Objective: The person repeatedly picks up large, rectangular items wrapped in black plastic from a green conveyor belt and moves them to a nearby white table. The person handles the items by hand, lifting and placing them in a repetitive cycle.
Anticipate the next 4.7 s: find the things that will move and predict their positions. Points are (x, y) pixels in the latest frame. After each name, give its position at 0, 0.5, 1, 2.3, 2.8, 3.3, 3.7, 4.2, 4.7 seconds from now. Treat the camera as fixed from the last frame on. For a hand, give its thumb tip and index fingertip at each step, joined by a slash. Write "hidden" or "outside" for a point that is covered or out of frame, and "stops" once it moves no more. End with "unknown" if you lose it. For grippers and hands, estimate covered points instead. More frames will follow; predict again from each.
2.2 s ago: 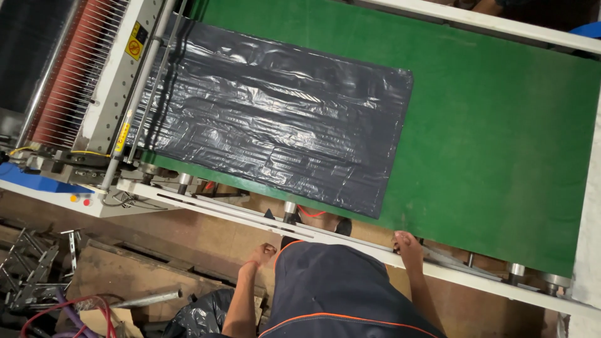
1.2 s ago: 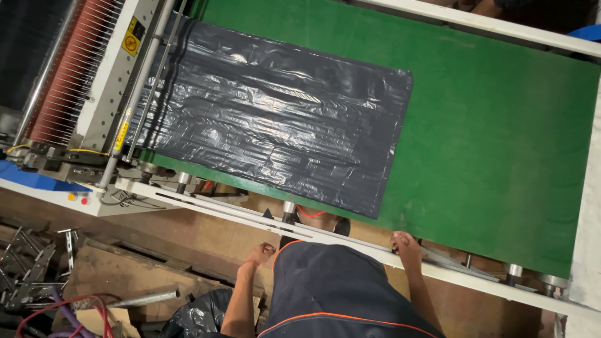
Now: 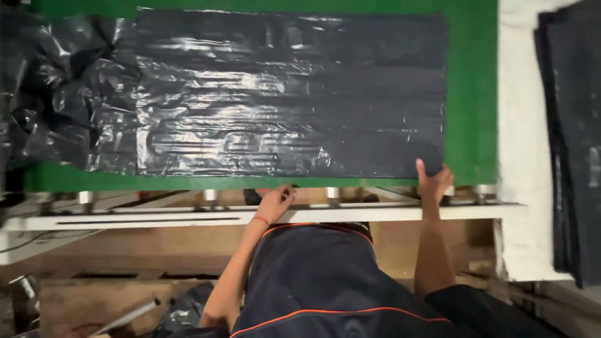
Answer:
bundle of black plastic bags: (291, 94) (439, 111) outside outside outside hidden hidden hidden hidden
bundle of black plastic bags: (66, 94) (66, 94) (66, 94) (66, 94) (66, 94) (66, 94) (147, 95) (152, 102) (139, 107)
left hand: (295, 196)/(293, 194) (422, 179)/(423, 185) (468, 119)/(461, 108) (543, 98)/(533, 87) (352, 198)/(348, 192) (261, 206)/(264, 197) (230, 179)/(221, 161) (236, 185)/(225, 167) (253, 200)/(250, 186)
right hand: (419, 163)/(446, 164) (543, 142)/(538, 151) outside (578, 268)/(574, 280) (517, 164)/(530, 163) (347, 100)/(338, 109) (319, 94)/(324, 91) (320, 110)/(327, 102) (335, 135)/(341, 132)

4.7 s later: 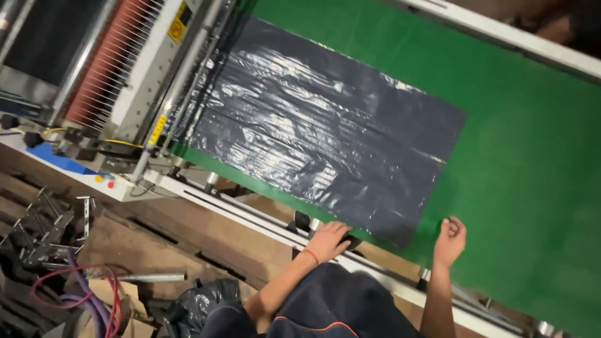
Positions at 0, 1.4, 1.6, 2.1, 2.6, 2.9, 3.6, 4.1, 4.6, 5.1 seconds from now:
left hand: (349, 242)/(351, 228) (329, 220)/(329, 203) (331, 224)/(331, 207) (344, 229)/(342, 218) (378, 264)/(382, 252) (372, 248)/(371, 224) (362, 240)/(360, 220) (358, 241)/(359, 227) (362, 255)/(369, 245) (367, 269)/(368, 250)
right hand: (447, 219)/(453, 218) (382, 228)/(382, 219) (394, 225)/(395, 218) (413, 191)/(413, 186) (448, 146)/(423, 149) (467, 128)/(449, 136) (458, 121)/(467, 116) (432, 157)/(439, 150) (441, 161)/(432, 161) (494, 141)/(457, 141)

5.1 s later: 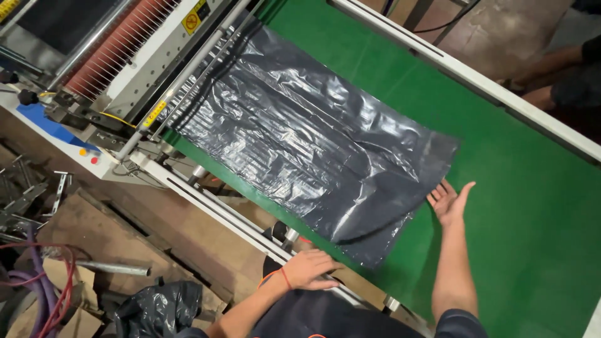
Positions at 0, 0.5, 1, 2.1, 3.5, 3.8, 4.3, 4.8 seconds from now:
left hand: (338, 285)/(342, 267) (314, 250)/(314, 229) (313, 251)/(311, 233) (326, 272)/(325, 265) (335, 260)/(339, 242) (331, 263)/(336, 249) (341, 294)/(332, 285) (332, 252)/(333, 231)
right hand: (473, 184)/(441, 180) (431, 175)/(440, 172) (420, 192)/(431, 185) (449, 193)/(421, 188) (432, 174)/(444, 171) (414, 180)/(424, 176) (456, 174)/(425, 171) (428, 162)/(443, 166)

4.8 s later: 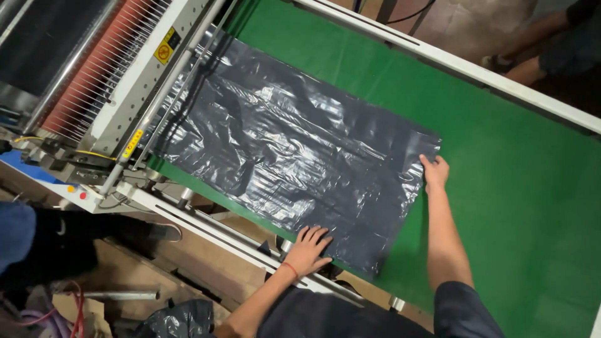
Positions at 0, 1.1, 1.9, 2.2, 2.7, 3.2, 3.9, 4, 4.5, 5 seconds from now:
left hand: (332, 258)/(331, 237) (331, 259)/(328, 238) (335, 291)/(327, 287) (334, 259)/(332, 236) (331, 256)/(328, 237) (331, 265)/(331, 250) (330, 277)/(332, 266) (331, 280)/(331, 273) (331, 255)/(328, 235) (330, 255)/(328, 236)
right hand: (420, 154)/(436, 156) (412, 179)/(425, 173) (452, 163)/(428, 163) (423, 159)/(431, 160) (429, 158)/(437, 160) (406, 176)/(406, 175) (416, 182)/(410, 182) (423, 183)/(416, 185) (418, 166)/(421, 168) (421, 167)/(427, 169)

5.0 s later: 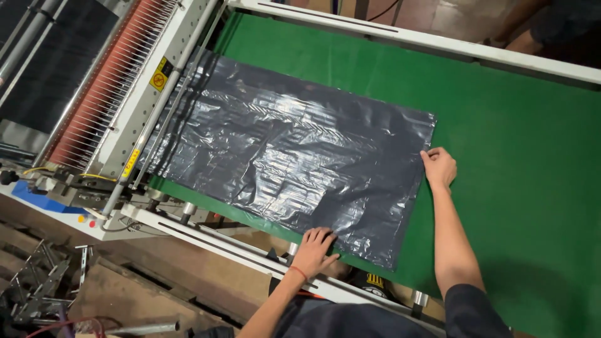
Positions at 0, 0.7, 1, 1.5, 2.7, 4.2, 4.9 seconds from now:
bundle of black plastic bags: (291, 158) (286, 159) (286, 159) (288, 160) (281, 156) (356, 163) outside
left hand: (340, 256)/(335, 236) (346, 262)/(347, 249) (348, 271)/(350, 263) (350, 265)/(346, 241) (335, 270)/(332, 249) (346, 255)/(352, 264) (496, 287)/(478, 291)
right hand: (423, 152)/(430, 154) (410, 150)/(403, 152) (425, 150)/(405, 155) (427, 150)/(427, 151) (424, 204)/(432, 204) (469, 256)/(484, 270) outside

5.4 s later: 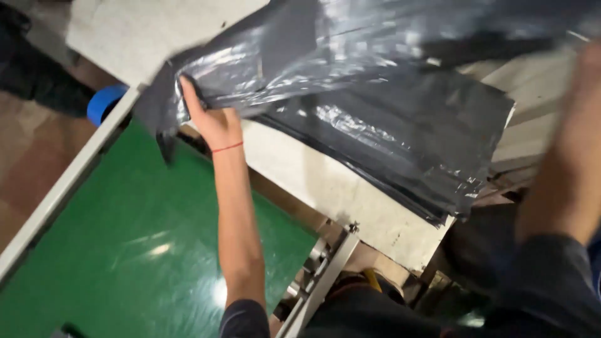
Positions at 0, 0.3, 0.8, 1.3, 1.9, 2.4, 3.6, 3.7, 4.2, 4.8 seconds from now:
bundle of black plastic bags: (362, 42) (392, 68) (358, 102) (353, 122) hidden hidden hidden hidden hidden hidden
left hand: (200, 76)/(186, 66) (279, 93)/(278, 93) (282, 107)/(272, 118) (259, 308)/(259, 299) outside outside outside outside outside outside

